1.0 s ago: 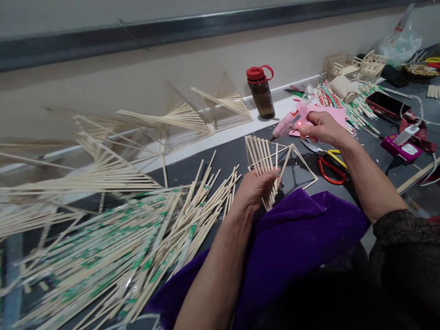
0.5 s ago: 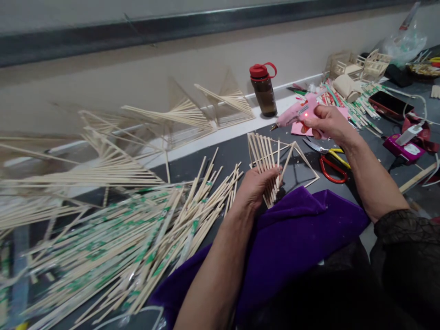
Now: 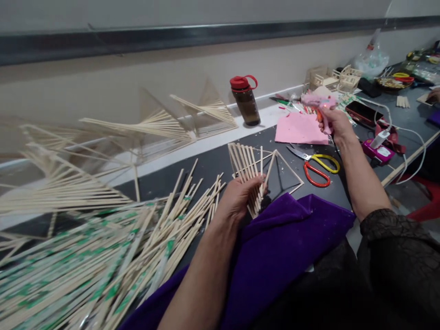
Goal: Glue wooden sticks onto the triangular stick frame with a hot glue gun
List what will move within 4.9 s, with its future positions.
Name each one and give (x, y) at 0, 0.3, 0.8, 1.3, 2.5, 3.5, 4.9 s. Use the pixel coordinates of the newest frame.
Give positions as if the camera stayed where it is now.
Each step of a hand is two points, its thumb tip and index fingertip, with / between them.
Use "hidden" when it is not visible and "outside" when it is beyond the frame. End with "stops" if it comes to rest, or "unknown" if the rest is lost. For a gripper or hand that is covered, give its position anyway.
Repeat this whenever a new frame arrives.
pink hot glue gun: (320, 102) (321, 123) (326, 128) (324, 131) stops
right hand: (319, 106)/(320, 114) (321, 125)/(324, 131) (326, 130)/(335, 130) (264, 145)/(263, 147) (253, 149)/(254, 149) stops

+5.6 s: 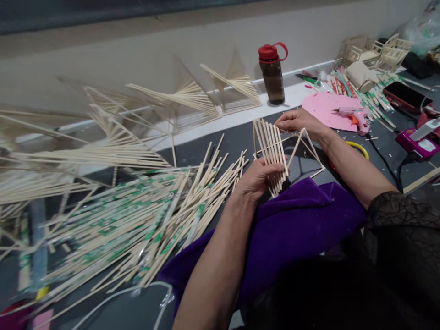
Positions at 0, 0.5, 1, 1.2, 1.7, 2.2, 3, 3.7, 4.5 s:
right hand: (277, 127)/(277, 129) (277, 126)/(276, 129) (277, 124)/(276, 128) (278, 127)/(277, 129) (286, 121)/(286, 123) (332, 90)/(339, 103) (296, 188)/(297, 186) (288, 174)/(294, 176) (358, 135)/(353, 141)

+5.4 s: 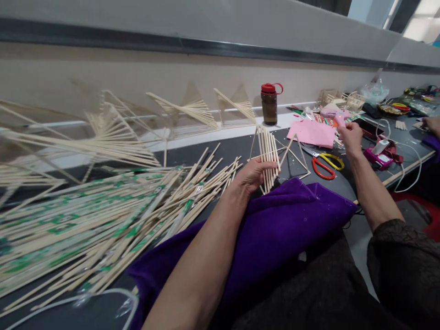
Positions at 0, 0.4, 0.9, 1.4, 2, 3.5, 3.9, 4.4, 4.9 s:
pink hot glue gun: (342, 136) (347, 135) (323, 172) (317, 176) (315, 179) (314, 179) (314, 178) (317, 179) (319, 175)
left hand: (279, 167)/(278, 162) (280, 166)/(279, 162) (282, 165)/(280, 163) (284, 162)/(281, 161) (283, 162)/(281, 161) (282, 157)/(280, 161) stops

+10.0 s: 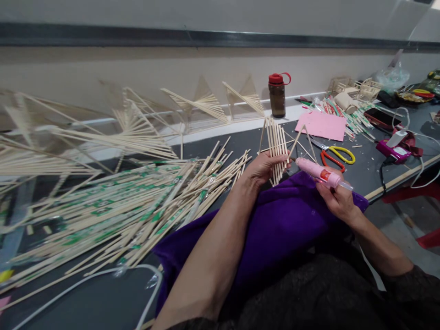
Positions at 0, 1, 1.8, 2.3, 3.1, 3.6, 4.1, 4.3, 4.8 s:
pink hot glue gun: (320, 172) (318, 170) (316, 176) (311, 181) stops
right hand: (318, 186)/(318, 172) (316, 182)/(313, 178) (318, 187)/(315, 181) (315, 190)/(313, 177) stops

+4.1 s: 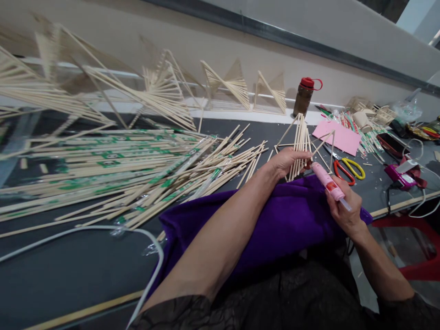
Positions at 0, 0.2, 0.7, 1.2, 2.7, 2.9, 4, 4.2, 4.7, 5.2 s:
pink hot glue gun: (329, 182) (329, 182) (329, 182) (328, 182) (337, 180) (338, 180) (349, 146) (350, 144) (359, 144) (359, 144)
single wooden stick: (309, 145) (310, 145) (310, 145) (309, 145) (309, 145) (309, 145) (304, 146) (304, 146) (302, 146) (300, 147)
left hand: (313, 156)/(311, 158) (313, 156)/(311, 159) (314, 156)/(311, 158) (313, 156)/(310, 158) (314, 157)/(311, 158) (313, 158)/(310, 158) (305, 158)/(304, 155) (306, 158)/(304, 155) (303, 158)/(302, 156) (303, 158)/(301, 156)

